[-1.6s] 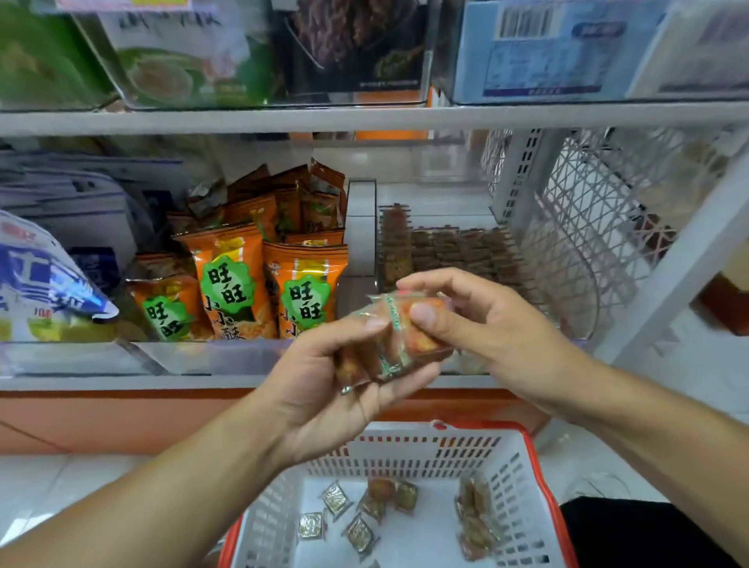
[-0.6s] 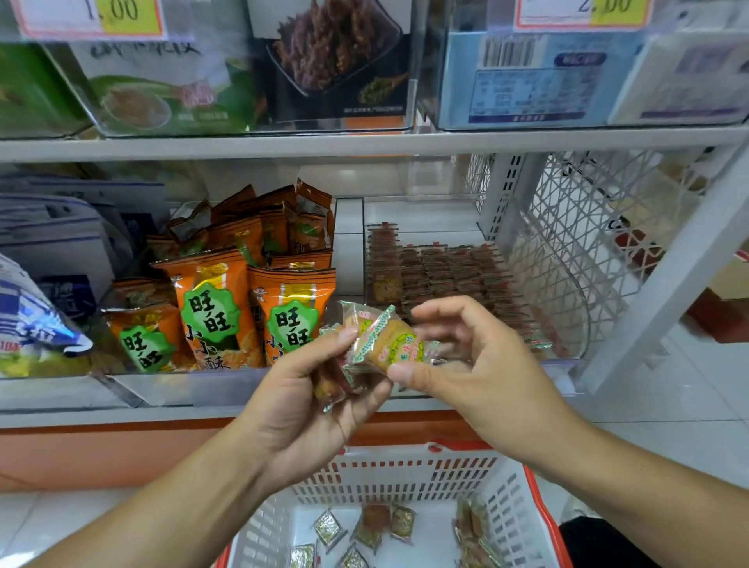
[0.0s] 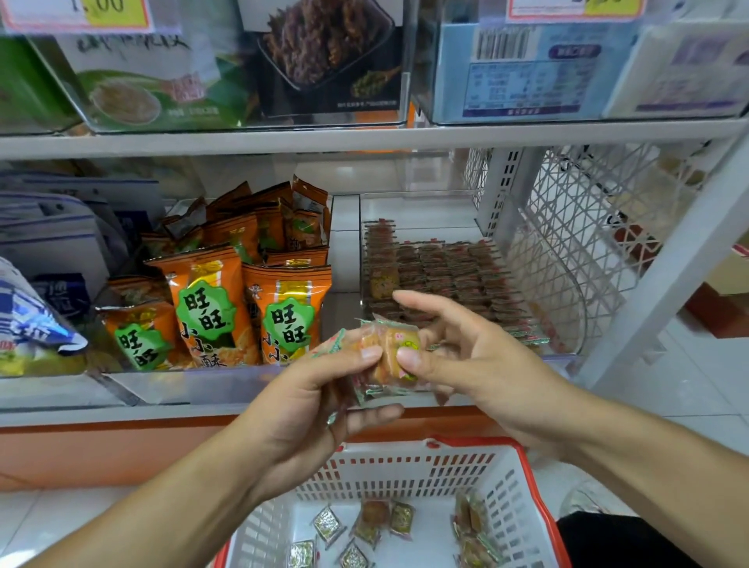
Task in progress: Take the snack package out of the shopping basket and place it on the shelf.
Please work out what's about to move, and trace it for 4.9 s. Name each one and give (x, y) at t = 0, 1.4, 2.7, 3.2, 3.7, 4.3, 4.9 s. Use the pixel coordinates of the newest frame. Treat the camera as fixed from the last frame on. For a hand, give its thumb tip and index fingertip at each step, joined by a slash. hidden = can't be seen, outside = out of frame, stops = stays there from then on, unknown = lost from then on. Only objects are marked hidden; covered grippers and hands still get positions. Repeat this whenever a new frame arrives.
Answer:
bunch of small wrapped snack packets: (374, 357) (341, 353) (371, 370) (424, 331) (393, 369) (415, 312) (432, 254)
left hand: (382, 359)/(402, 340) (330, 302)/(372, 320) (346, 302)/(410, 350) (340, 333)/(370, 369) (352, 347)/(375, 347) (370, 356)/(355, 308) (398, 356)/(363, 290)
right hand: (399, 352)/(391, 304) (353, 268)/(358, 246) (374, 384)/(358, 344) (418, 359)/(404, 326) (405, 382)/(386, 355) (401, 328)/(408, 285) (423, 272)/(425, 237)

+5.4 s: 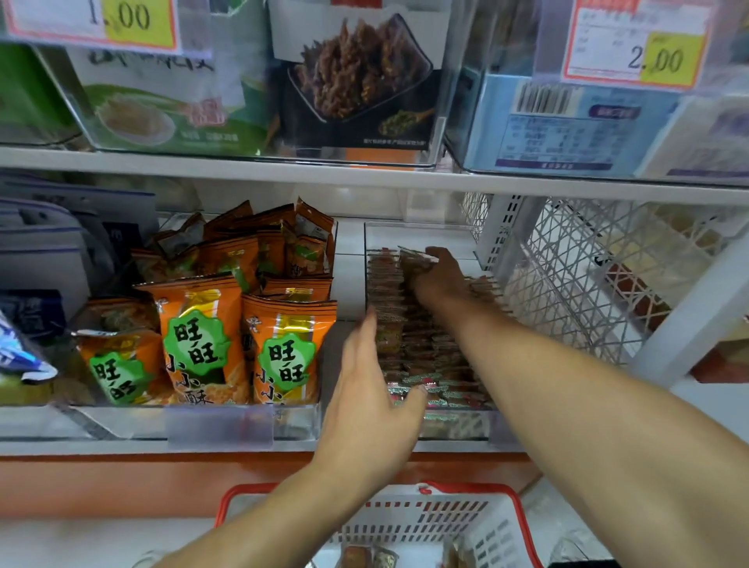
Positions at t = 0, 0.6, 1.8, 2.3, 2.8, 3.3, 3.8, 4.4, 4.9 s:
bunch of small wrapped snack packets: (456, 554) (456, 554) (446, 564) outside (378, 536) (427, 490) (416, 434) (415, 427) (417, 425)
left hand: (424, 379)/(375, 299) (414, 390)/(381, 314) outside/(303, 540) outside (376, 515)/(412, 516) (437, 447)/(452, 445) (430, 423)/(425, 408) (418, 420)/(419, 392) (426, 410)/(442, 410)
right hand: (416, 278)/(425, 248) (421, 282)/(416, 239) outside/(432, 555) outside outside/(358, 504) (435, 530)/(414, 369) (441, 428)/(417, 395) (439, 417)/(407, 410) (463, 391)/(428, 377)

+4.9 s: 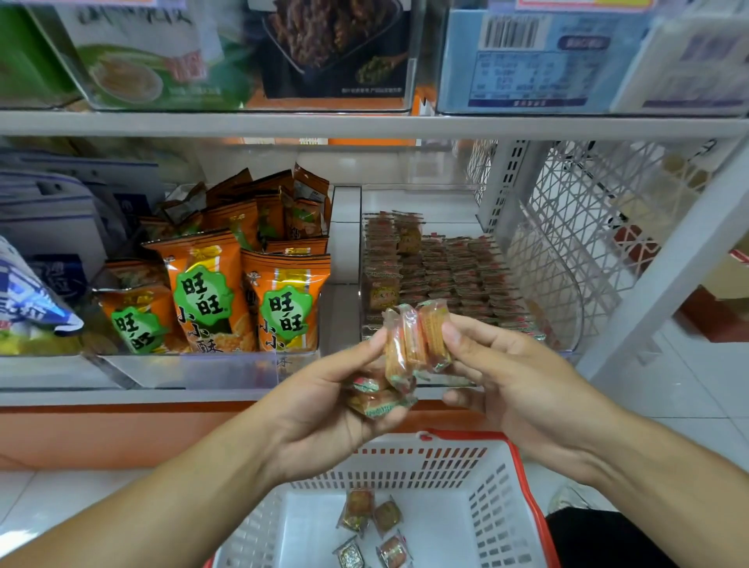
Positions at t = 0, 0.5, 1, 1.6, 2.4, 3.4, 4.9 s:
bunch of small wrapped snack packets: (398, 354) (388, 388) (392, 370) (389, 365) (390, 349) (375, 333) (385, 317)
left hand: (405, 340)/(426, 347) (406, 359)/(415, 360) (375, 328)/(405, 339) (361, 322)/(400, 333) (395, 304)/(353, 262) (349, 305)/(358, 261) (360, 341)/(368, 304)
right hand: (442, 326)/(412, 318) (454, 357)/(452, 316) (399, 373)/(383, 355) (411, 374)/(393, 344) (425, 266)/(425, 237) (412, 223)/(415, 202) (421, 328)/(414, 314)

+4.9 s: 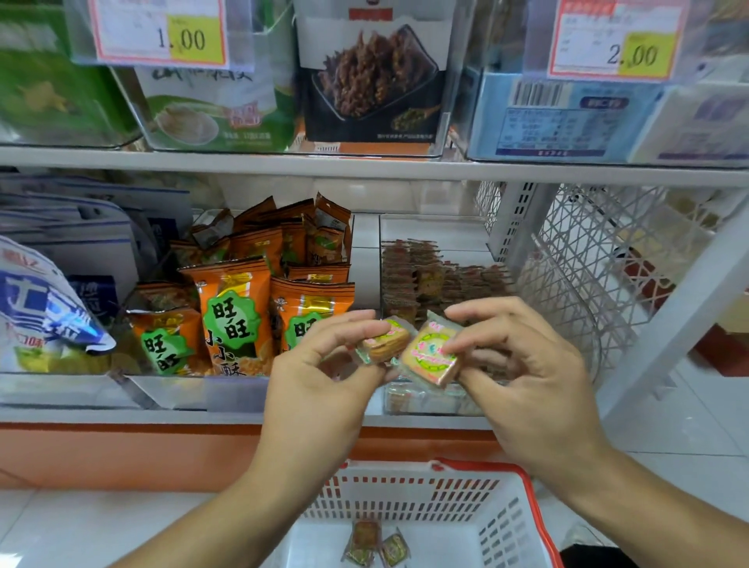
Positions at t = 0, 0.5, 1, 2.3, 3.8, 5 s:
bunch of small wrapped snack packets: (412, 348) (417, 346) (417, 356) (433, 293) hidden hidden
left hand: (385, 369)/(396, 335) (380, 350)/(360, 311) (419, 361)/(431, 335) (428, 370)/(403, 300) outside outside
right hand: (447, 360)/(444, 347) (450, 359)/(448, 346) (447, 357)/(419, 335) (447, 306)/(435, 259) outside outside

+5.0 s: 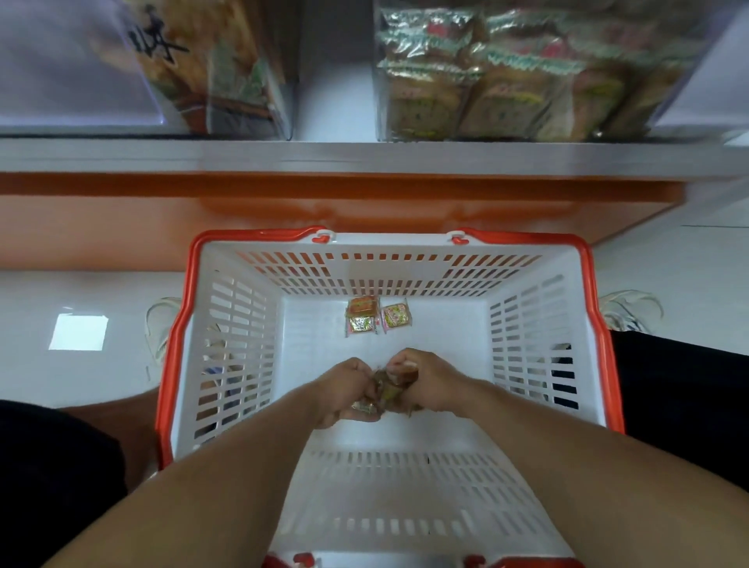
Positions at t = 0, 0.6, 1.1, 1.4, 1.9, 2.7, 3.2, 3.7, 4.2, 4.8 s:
bunch of small wrapped snack packets: (380, 392) (442, 200) hidden hidden hidden hidden hidden hidden hidden hidden
right hand: (393, 408)/(388, 371) (436, 195)/(414, 69) unknown

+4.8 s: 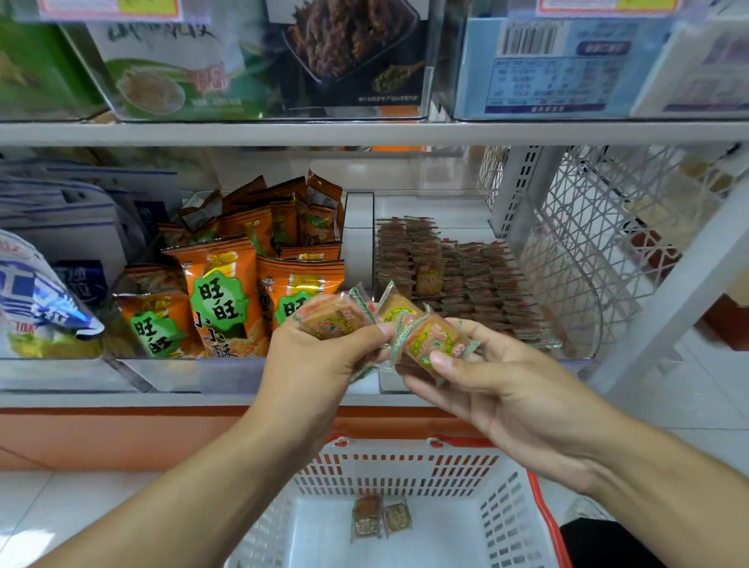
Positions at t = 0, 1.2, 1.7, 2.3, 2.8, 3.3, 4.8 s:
bunch of small wrapped snack packets: (380, 330) (380, 350) (375, 345) (372, 356) (381, 358) (418, 332) (429, 336)
left hand: (390, 326)/(380, 328) (412, 334)/(398, 346) (409, 325)/(402, 330) (395, 322)/(398, 329) (367, 339)/(396, 339) (371, 364)/(374, 314) (393, 320)/(406, 310)
right hand: (433, 366)/(417, 328) (445, 402)/(426, 344) (438, 302)/(433, 249) (439, 301)/(424, 270) (399, 336)/(384, 322) (436, 328)/(409, 320) (440, 372)/(432, 302)

